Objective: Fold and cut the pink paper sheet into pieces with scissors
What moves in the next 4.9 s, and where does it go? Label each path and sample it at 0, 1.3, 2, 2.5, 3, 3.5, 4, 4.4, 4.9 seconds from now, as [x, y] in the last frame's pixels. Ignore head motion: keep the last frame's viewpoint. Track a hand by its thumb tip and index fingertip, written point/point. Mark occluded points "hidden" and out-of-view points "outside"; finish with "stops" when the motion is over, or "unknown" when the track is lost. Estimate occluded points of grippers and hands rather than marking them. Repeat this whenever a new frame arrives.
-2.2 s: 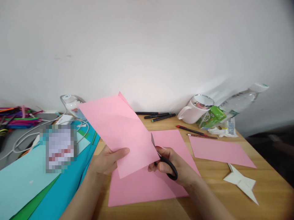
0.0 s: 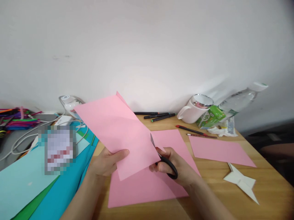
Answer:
left hand: [127, 151]/[131, 141] [128, 152]/[131, 143] [127, 151]/[131, 141] [127, 148]/[130, 140] [126, 144]/[128, 135] [126, 144]/[128, 137] [125, 145]/[126, 135] stops
right hand: [154, 166]/[155, 168] [154, 171]/[159, 174] [151, 173]/[158, 175] [152, 172]/[158, 174] [150, 172]/[152, 166] [156, 174]/[153, 169] [154, 175]/[155, 171] [151, 175]/[156, 172] [151, 173]/[157, 172]

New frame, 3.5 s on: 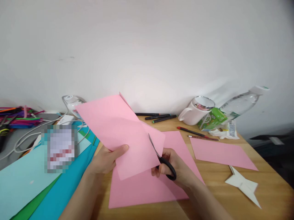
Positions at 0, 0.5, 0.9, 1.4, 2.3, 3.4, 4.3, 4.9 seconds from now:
folded pink paper sheet: [122, 134] [126, 135] [126, 136] [125, 136] [124, 136] [125, 135] [128, 138] [126, 138]
right hand: [158, 175]/[154, 170] [156, 175]/[157, 172] [153, 175]/[158, 173] [152, 173]/[159, 173] [152, 173]/[159, 172] [152, 171]/[150, 163] [154, 166]/[148, 160] [154, 165]/[151, 159]

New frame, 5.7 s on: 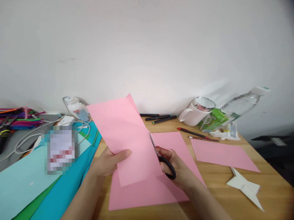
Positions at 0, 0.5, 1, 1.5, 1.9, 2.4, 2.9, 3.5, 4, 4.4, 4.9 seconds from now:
folded pink paper sheet: [127, 139] [127, 140] [126, 140] [126, 140] [126, 140] [126, 141] [126, 141] [127, 141] [130, 149] [134, 156] [133, 158]
left hand: [130, 151]/[132, 142] [130, 150]/[131, 141] [130, 151]/[131, 143] [130, 151]/[132, 143] [130, 151]/[132, 143] [129, 151]/[131, 142] [128, 152]/[132, 141] [129, 152]/[132, 141] [123, 142]/[124, 129] [127, 147]/[126, 136] [126, 147]/[127, 138]
right hand: [153, 165]/[149, 161] [152, 169]/[148, 163] [152, 171]/[149, 163] [152, 170]/[149, 162] [151, 169]/[146, 161] [152, 169]/[153, 168] [151, 168]/[154, 169] [160, 170]/[152, 167] [152, 171]/[150, 159] [161, 175]/[144, 154] [157, 173]/[145, 157]

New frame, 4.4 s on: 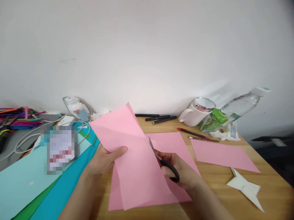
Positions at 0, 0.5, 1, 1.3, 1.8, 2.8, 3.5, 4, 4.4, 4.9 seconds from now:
left hand: [127, 147]/[126, 136] [127, 147]/[127, 138] [126, 147]/[126, 138] [126, 146]/[126, 137] [125, 145]/[126, 136] [125, 145]/[123, 128] [125, 143]/[124, 134] [125, 143]/[124, 134] [125, 143]/[125, 131] [125, 143]/[124, 128]
right hand: [161, 175]/[144, 154] [158, 173]/[145, 157] [154, 173]/[145, 161] [153, 174]/[148, 165] [153, 172]/[151, 166] [155, 171]/[148, 164] [153, 172]/[151, 167] [154, 171]/[148, 165] [153, 171]/[150, 165] [153, 172]/[147, 164]

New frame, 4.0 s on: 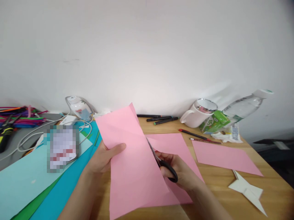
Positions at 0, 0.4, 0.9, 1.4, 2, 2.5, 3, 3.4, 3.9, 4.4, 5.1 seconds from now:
left hand: [127, 143]/[126, 134] [127, 143]/[127, 131] [127, 143]/[126, 128] [126, 144]/[126, 133] [128, 146]/[126, 135] [129, 148]/[128, 139] [129, 148]/[129, 140] [129, 148]/[128, 139] [129, 148]/[128, 140] [129, 148]/[128, 140] [130, 150]/[132, 143]
right hand: [156, 172]/[150, 165] [155, 172]/[151, 166] [155, 173]/[149, 164] [153, 174]/[149, 167] [155, 174]/[155, 168] [154, 172]/[154, 166] [153, 172]/[149, 164] [154, 173]/[149, 168] [154, 174]/[153, 172] [155, 174]/[155, 172] [166, 178]/[156, 167]

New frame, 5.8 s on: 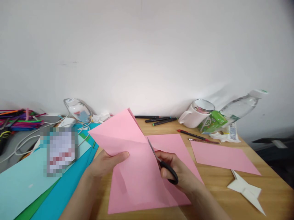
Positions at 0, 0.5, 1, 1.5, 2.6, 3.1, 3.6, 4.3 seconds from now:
right hand: [161, 177]/[150, 166] [163, 175]/[149, 167] [164, 178]/[148, 166] [164, 180]/[146, 163] [163, 180]/[151, 168] [163, 176]/[151, 168] [163, 175]/[150, 169] [160, 176]/[150, 172]

